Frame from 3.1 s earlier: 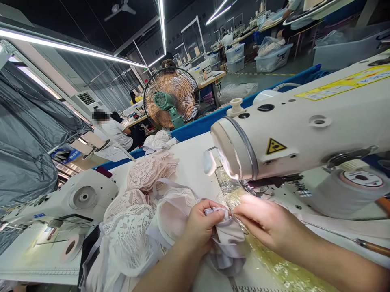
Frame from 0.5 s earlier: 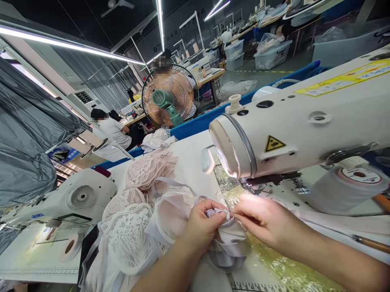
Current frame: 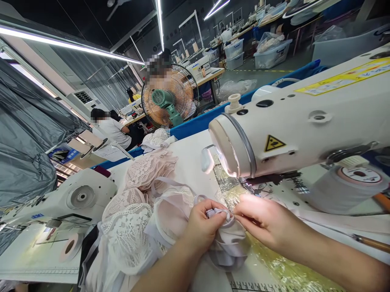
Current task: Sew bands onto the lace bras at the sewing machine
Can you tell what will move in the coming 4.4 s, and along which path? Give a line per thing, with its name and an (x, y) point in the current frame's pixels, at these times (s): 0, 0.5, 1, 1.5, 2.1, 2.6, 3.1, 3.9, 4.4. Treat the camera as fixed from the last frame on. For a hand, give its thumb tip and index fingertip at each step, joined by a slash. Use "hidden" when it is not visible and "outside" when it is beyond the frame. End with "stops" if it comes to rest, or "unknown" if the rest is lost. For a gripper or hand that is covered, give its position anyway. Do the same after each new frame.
right hand: (239, 212)/(245, 227) (238, 213)/(246, 228) (238, 212)/(246, 227) (237, 211)/(243, 225) (237, 212)/(250, 228) (238, 213)/(249, 229) (237, 213)/(246, 227) (239, 216)/(250, 229) (240, 215)/(252, 230)

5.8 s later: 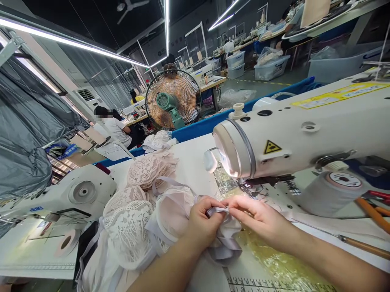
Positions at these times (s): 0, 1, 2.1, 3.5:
left hand: (225, 213)/(225, 212) (224, 208)/(217, 215) (232, 225)/(235, 222) (239, 238)/(235, 200)
right hand: (231, 207)/(233, 218) (230, 208)/(241, 219) (249, 226)/(257, 231) (341, 274)/(330, 275)

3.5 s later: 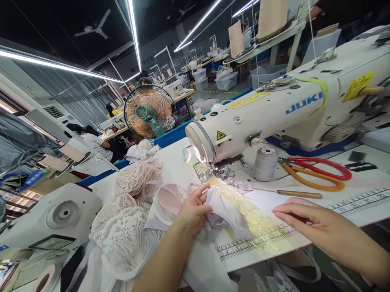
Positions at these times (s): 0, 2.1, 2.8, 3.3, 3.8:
pale lilac lace bra with band: (177, 204) (171, 205) (171, 198) stops
left hand: (216, 210)/(211, 184) (202, 196)/(196, 186) (204, 191)/(201, 196) (207, 195)/(205, 183) (207, 193)/(204, 184)
right hand: (277, 212)/(274, 217) (203, 194)/(211, 199) (200, 187)/(196, 190) (203, 190)/(195, 179) (207, 181)/(203, 185)

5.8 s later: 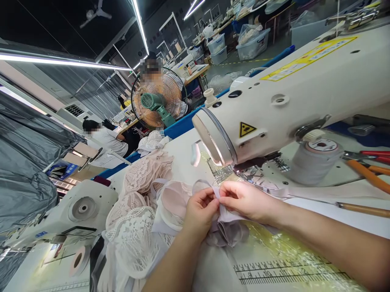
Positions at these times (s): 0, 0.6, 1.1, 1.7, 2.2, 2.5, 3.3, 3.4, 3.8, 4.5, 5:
left hand: (221, 200)/(221, 192) (216, 195)/(213, 188) (215, 195)/(213, 186) (216, 194)/(214, 187) (218, 195)/(216, 190) (220, 199)/(215, 193) (219, 201)/(212, 200) (222, 206)/(213, 200) (219, 202)/(215, 200) (217, 201)/(216, 200) (217, 201)/(218, 200)
right hand: (218, 200)/(226, 201) (217, 198)/(217, 202) (216, 195)/(216, 198) (217, 197)/(218, 199) (217, 198)/(218, 199) (222, 195)/(213, 193) (220, 201)/(216, 202) (222, 199)/(217, 201) (222, 196)/(217, 199) (222, 197)/(216, 200) (221, 196)/(221, 203)

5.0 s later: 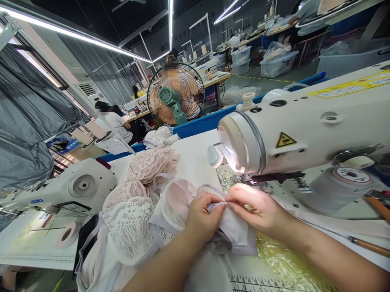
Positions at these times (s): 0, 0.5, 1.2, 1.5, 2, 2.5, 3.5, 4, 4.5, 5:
left hand: (224, 206)/(225, 206) (226, 205)/(223, 206) (225, 205)/(222, 206) (224, 206)/(223, 206) (224, 204)/(221, 206) (225, 207)/(223, 209) (226, 216)/(228, 217) stops
right hand: (231, 201)/(229, 208) (230, 204)/(230, 209) (230, 204)/(228, 210) (229, 203)/(228, 210) (230, 205)/(228, 210) (228, 204)/(230, 212) (232, 214)/(236, 218) (233, 209)/(234, 214) (233, 213)/(237, 222) (233, 213)/(240, 217)

